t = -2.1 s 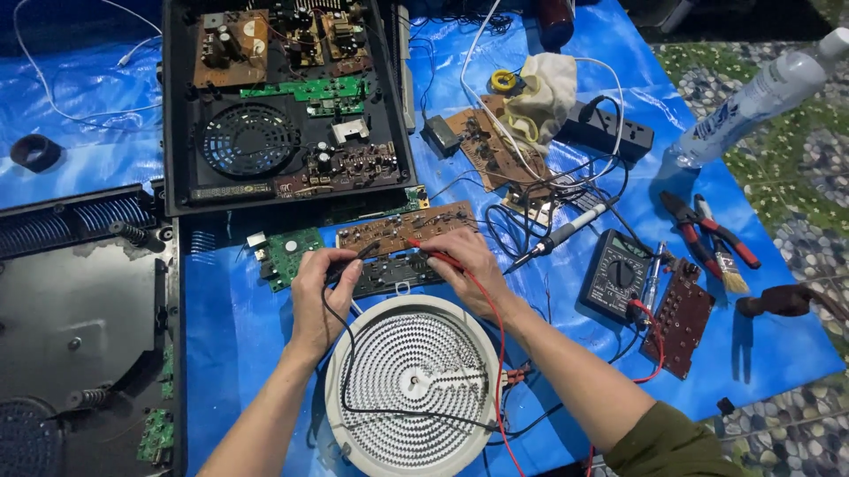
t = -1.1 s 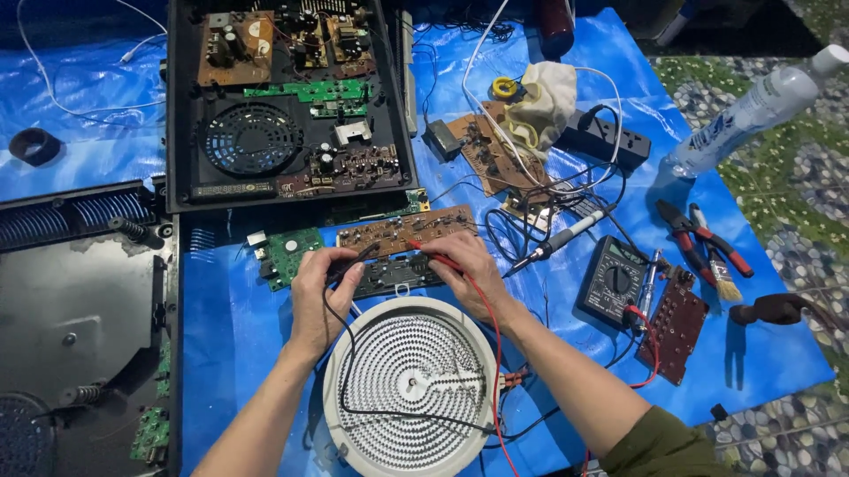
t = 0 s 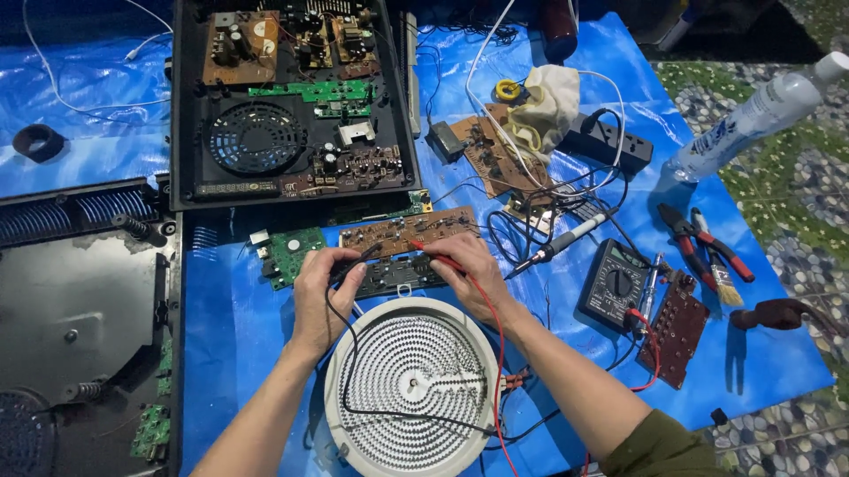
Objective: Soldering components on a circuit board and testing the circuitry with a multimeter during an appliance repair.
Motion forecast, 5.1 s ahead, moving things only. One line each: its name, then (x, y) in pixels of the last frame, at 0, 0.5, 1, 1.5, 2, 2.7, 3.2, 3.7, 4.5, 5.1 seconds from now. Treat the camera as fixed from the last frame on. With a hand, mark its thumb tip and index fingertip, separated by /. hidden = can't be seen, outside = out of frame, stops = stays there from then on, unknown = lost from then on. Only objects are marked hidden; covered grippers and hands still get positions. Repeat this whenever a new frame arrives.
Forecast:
right hand: (431, 262)/(424, 249) (433, 262)/(424, 249) (431, 256)/(422, 240) (429, 254)/(417, 237) (436, 249)/(428, 232) (432, 250)/(422, 234) stops

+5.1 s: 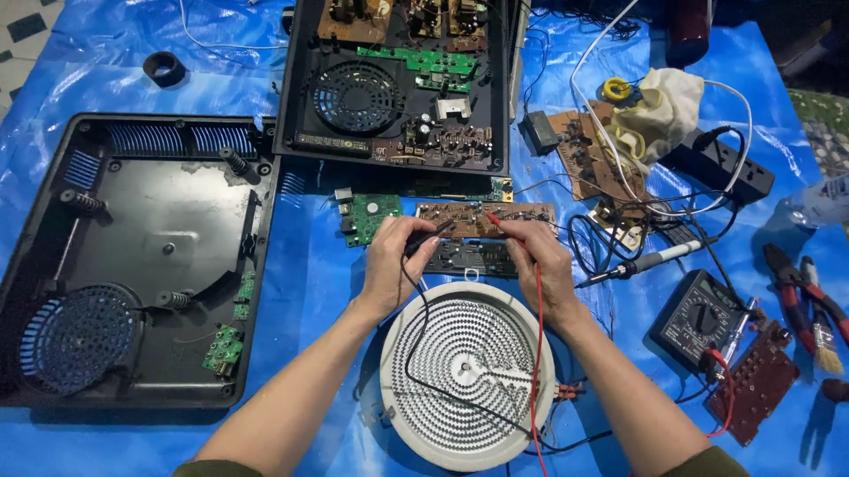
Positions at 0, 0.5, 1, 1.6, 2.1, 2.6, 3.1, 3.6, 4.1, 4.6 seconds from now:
red multimeter probe: (508, 233) (522, 226) (525, 219) (517, 220) (513, 220) (512, 221) (520, 219) stops
right hand: (508, 239)/(499, 225) (515, 229)/(509, 214) (507, 213)/(504, 211) (505, 213)/(503, 209) (501, 216)/(499, 210) (498, 216)/(497, 211) (509, 212)/(505, 207) stops

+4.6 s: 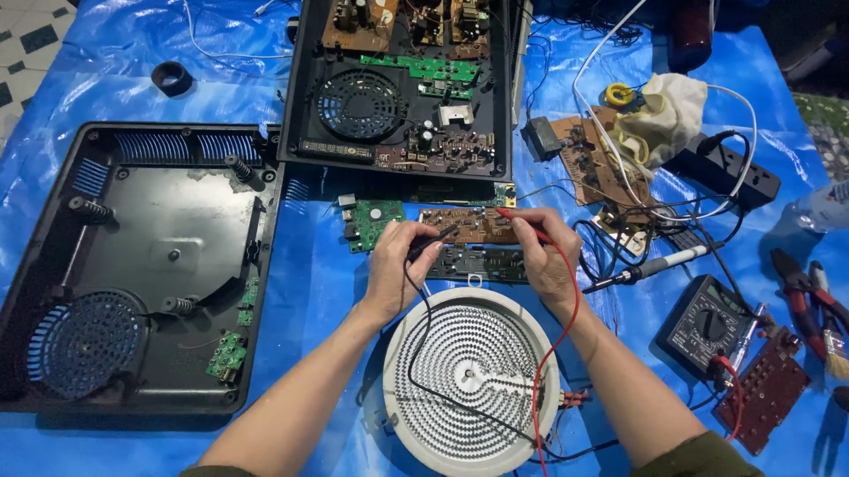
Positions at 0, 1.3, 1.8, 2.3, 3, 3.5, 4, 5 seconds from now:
red multimeter probe: (528, 227) (526, 227) (523, 228) (521, 229) (512, 231) (509, 240) (498, 246) (508, 239)
black multimeter probe: (430, 240) (430, 240) (430, 241) (431, 239) (430, 239) (430, 238) (430, 239) (414, 233)
left hand: (442, 246)/(436, 237) (442, 246)/(435, 237) (443, 245)/(437, 237) (443, 245)/(436, 237) (443, 245)/(436, 238) (440, 242)/(435, 235) (442, 245)/(437, 236) (430, 232)/(424, 229)
right hand: (518, 219)/(513, 216) (510, 221)/(507, 214) (508, 222)/(505, 214) (510, 222)/(506, 215) (499, 228)/(495, 220) (499, 234)/(493, 231) (486, 240)/(479, 235) (496, 236)/(490, 228)

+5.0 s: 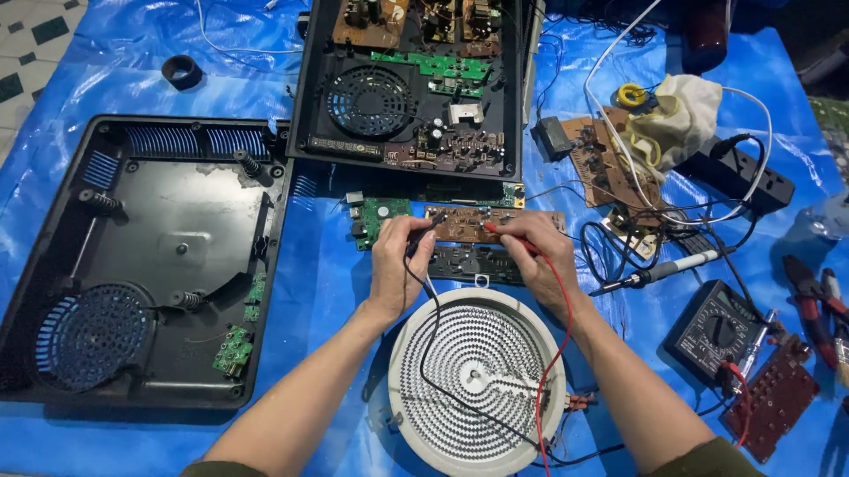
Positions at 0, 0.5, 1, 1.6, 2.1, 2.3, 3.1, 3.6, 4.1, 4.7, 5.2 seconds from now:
red multimeter probe: (515, 240) (571, 222) (572, 226) (550, 234) stops
right hand: (503, 236)/(497, 228) (566, 212)/(557, 217) (560, 217)/(556, 222) (540, 227)/(534, 228) (535, 230)/(531, 225) stops

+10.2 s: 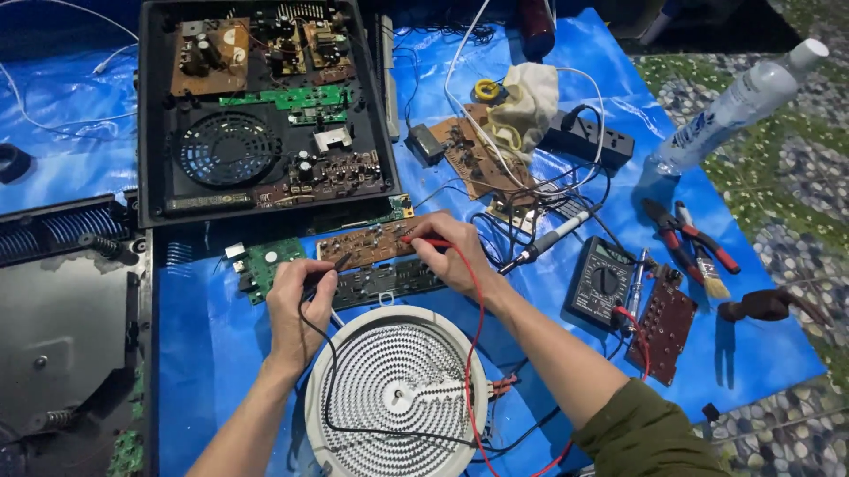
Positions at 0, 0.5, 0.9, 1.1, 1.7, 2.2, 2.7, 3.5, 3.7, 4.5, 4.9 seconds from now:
red multimeter probe: (430, 241) (430, 241) (426, 243) (427, 242) (426, 243) (421, 245) (421, 243) (415, 254) (412, 253) (386, 263) (390, 263)
right hand: (414, 238)/(409, 236) (416, 237)/(411, 237) (411, 240)/(407, 238) (411, 241)/(410, 240) (411, 242)/(409, 239) (405, 245)/(401, 239) (409, 244)/(404, 240) (399, 254)/(394, 248) (398, 253)/(393, 248) (384, 271)/(370, 262) (386, 269)/(372, 260)

